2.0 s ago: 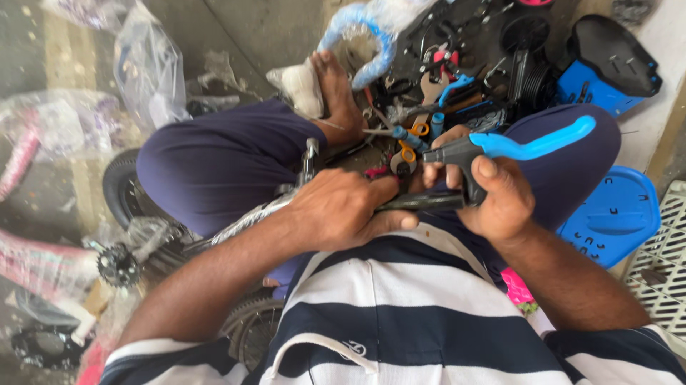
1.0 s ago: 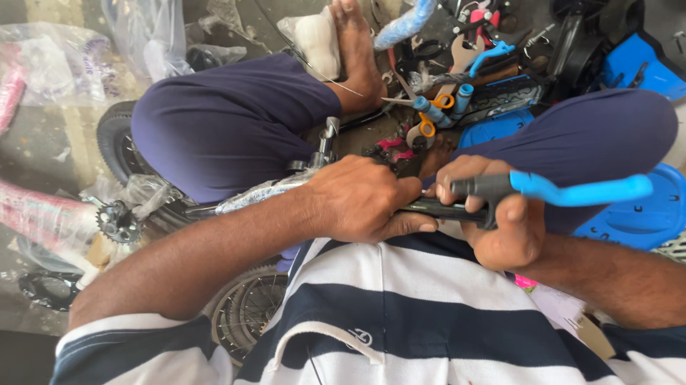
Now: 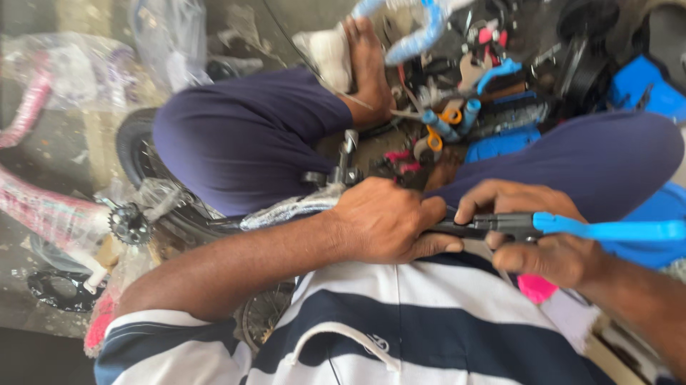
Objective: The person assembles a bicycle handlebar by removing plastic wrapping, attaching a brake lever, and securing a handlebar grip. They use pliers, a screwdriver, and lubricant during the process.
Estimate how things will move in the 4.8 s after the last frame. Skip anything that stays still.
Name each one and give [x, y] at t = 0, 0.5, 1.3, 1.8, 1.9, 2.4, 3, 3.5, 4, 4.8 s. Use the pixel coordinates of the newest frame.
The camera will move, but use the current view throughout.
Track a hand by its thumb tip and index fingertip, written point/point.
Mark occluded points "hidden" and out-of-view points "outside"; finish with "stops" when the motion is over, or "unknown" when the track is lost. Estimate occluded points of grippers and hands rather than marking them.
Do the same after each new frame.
black handlebar with stem and plastic wrap: [322, 200] [334, 201] [384, 68] [277, 138] [273, 133] [144, 190] [168, 193] [179, 194] [172, 194] [173, 202]
blue and black brake lever: [557, 225] [541, 274] [350, 36] [301, 86] [301, 74] [338, 160] [349, 153] [354, 183] [339, 187] [333, 176]
red-handled pliers: [405, 86] [405, 86] hidden hidden hidden hidden [473, 62] [531, 104] [341, 150] [380, 155]
left hand: [459, 255]/[430, 224] [460, 263]/[424, 233] [370, 141]/[352, 114] [294, 162]/[282, 155] [302, 155]/[281, 157] [268, 160]/[239, 158] [285, 160]/[251, 161] [289, 146]/[257, 171] [282, 146]/[260, 168] [280, 151]/[254, 161]
right hand: [510, 260]/[501, 242] [474, 282]/[493, 254] [467, 78]/[471, 61] [398, 72]/[397, 58] [393, 80]/[395, 66] [391, 84]/[397, 73] [485, 30]/[481, 30] [416, 152]/[431, 125] [356, 156]/[352, 118] [371, 172]/[366, 141]

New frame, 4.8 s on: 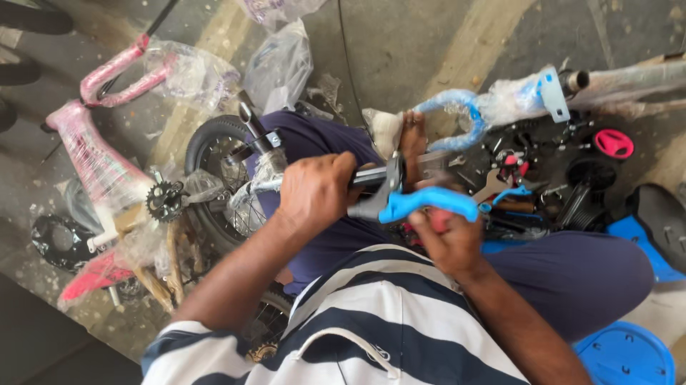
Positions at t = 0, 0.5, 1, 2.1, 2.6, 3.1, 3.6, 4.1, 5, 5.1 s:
black handlebar with stem and plastic wrap: [270, 182] [412, 177] [359, 203] [361, 208] [354, 214] [359, 209] [368, 190] [358, 199] [446, 180] [450, 181]
blue and black brake lever: [405, 203] [435, 133] [484, 165] [464, 181] [455, 187] [459, 196] [484, 186] [469, 192] [402, 182] [403, 185]
red-handled pliers: [434, 203] [677, 287] hidden [641, 155] outside [578, 168] [609, 158] outside [537, 153] [532, 147]
left hand: [368, 171]/[346, 172] [430, 198]/[423, 172] [451, 204]/[438, 186] [445, 215]/[430, 198] [442, 217]/[426, 199] [447, 211]/[436, 197] [446, 215]/[421, 200] [435, 216]/[415, 200] [432, 199]/[421, 190] [432, 201]/[417, 194]
right hand: [426, 214]/[432, 187] [581, 233]/[514, 209] [554, 214]/[492, 212] [531, 221]/[488, 235] [578, 204]/[527, 220] [514, 231]/[485, 222] [638, 234]/[568, 211] [582, 210]/[529, 207] [495, 177]/[506, 172] [494, 172]/[503, 162]

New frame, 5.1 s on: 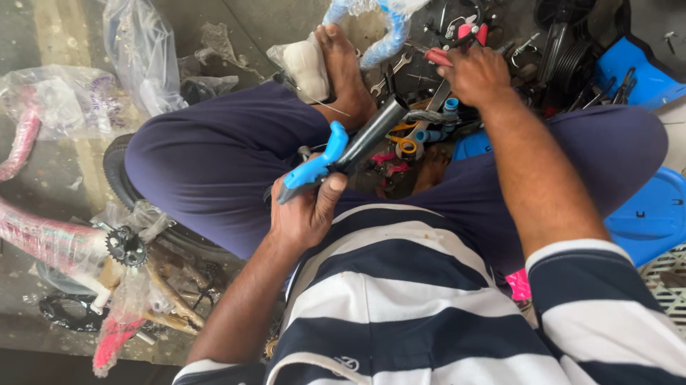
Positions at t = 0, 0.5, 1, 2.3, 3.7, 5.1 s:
black handlebar with stem and plastic wrap: [364, 139] [377, 152] [392, 170] [400, 183] [298, 212] [366, 195]
blue and black brake lever: [314, 168] [323, 173] [343, 182] [350, 188] [369, 202] [373, 178]
red-handled pliers: [439, 57] [426, 69] stops
blue handlebar grip in plastic wrap: [431, 136] [450, 135] [469, 135] [466, 164] [460, 190] [427, 176]
left hand: [346, 177]/[339, 165] [356, 183]/[349, 171] [368, 191]/[362, 196] [382, 204]/[365, 210] [392, 220]/[369, 216] [398, 218]/[380, 193]
right hand: [442, 72]/[450, 54] [417, 135]/[419, 126] [452, 143]/[448, 119] [452, 185]/[450, 130] [465, 208]/[461, 157] [466, 72]/[399, 137]

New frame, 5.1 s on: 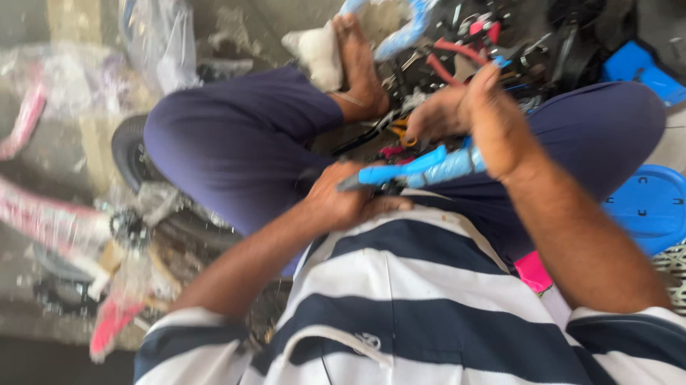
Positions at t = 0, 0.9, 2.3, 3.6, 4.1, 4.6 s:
black handlebar with stem and plastic wrap: [381, 189] [343, 147] [369, 165] [361, 171] [366, 173] [365, 179]
blue and black brake lever: [388, 172] [330, 133] [362, 138] [359, 149] [362, 152] [365, 156]
red-handled pliers: [450, 58] [452, 44] [562, 53] [472, 61] [394, 62] [394, 62]
blue handlebar grip in plastic wrap: [450, 167] [391, 93] [425, 122] [415, 135] [414, 139] [417, 144]
left hand: [413, 213]/[394, 188] [357, 158]/[358, 140] [372, 172]/[381, 165] [371, 188]/[379, 173] [379, 201]/[381, 181] [374, 194]/[382, 165]
right hand: [494, 67]/[418, 133] [436, 68]/[441, 57] [487, 90]/[498, 81] [459, 105]/[467, 82] [457, 111]/[438, 100] [437, 149]/[428, 114]

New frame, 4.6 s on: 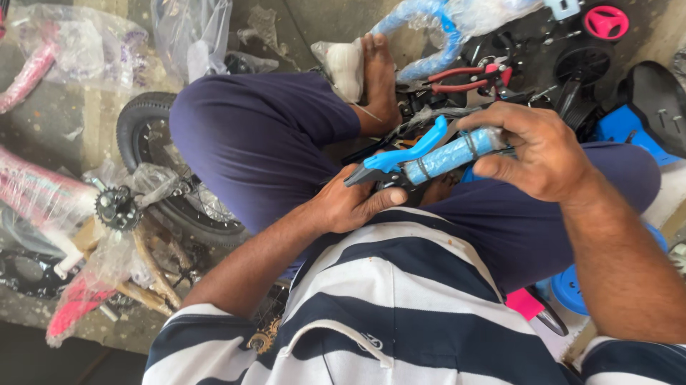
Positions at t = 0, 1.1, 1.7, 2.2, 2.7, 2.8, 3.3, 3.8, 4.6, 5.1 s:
black handlebar with stem and plastic wrap: [394, 180] [394, 186] [382, 198] [388, 199] [397, 208] [398, 208] [380, 194] [359, 213] [384, 159] [380, 162]
blue and black brake lever: [397, 158] [408, 144] [407, 158] [414, 167] [420, 181] [421, 181] [382, 165] [349, 192] [382, 129] [378, 132]
red-handled pliers: [463, 78] [463, 78] [463, 78] [463, 78] [463, 78] [463, 78] [463, 78] [437, 152] [603, 126] [651, 85]
blue handlebar grip in plastic wrap: [453, 155] [427, 176] [431, 191] [446, 195] [441, 204] [448, 205] [433, 180] [397, 200] [443, 138] [437, 141]
left hand: [404, 195]/[408, 171] [416, 212]/[401, 136] [403, 231]/[386, 152] [400, 219]/[381, 142] [410, 230]/[395, 214] [410, 229]/[393, 212] [400, 205]/[387, 193] [401, 151]/[385, 148] [398, 183]/[373, 180] [396, 187]/[370, 183]
right hand: [473, 162]/[468, 129] [438, 190]/[426, 160] [435, 211]/[428, 174] [437, 208]/[428, 172] [443, 226]/[443, 193] [435, 227]/[433, 193] [454, 99]/[442, 94] [430, 147]/[435, 139] [533, 122]/[546, 103] [519, 126]/[528, 112]

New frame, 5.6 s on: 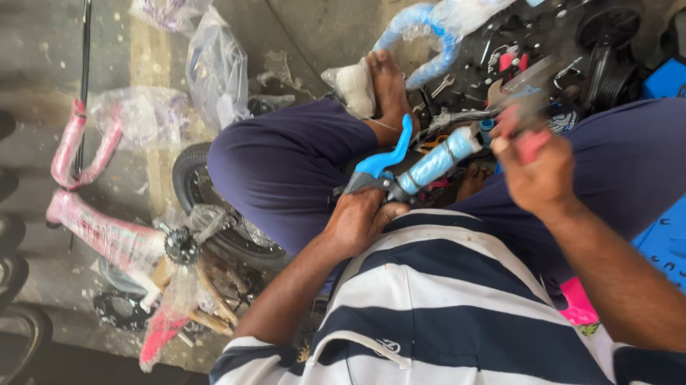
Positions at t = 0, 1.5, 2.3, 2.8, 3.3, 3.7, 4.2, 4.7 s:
black handlebar with stem and plastic wrap: [386, 192] [312, 105] [286, 51] [316, 63] [341, 72] [338, 90] [334, 86] [343, 67]
red-handled pliers: [522, 118] [468, 99] [468, 99] [468, 99] [468, 99] hidden hidden hidden
blue and black brake lever: [523, 102] [523, 102] [523, 102] [513, 113] [428, 144] [269, 120] [242, 102] [52, 149]
right hand: [494, 146]/[496, 126] [362, 195]/[355, 168] [530, 105]/[543, 87] [536, 129]/[545, 98] [497, 154]/[496, 123] [394, 87]/[405, 53] [388, 59]/[379, 47] [419, 39]/[403, 50]

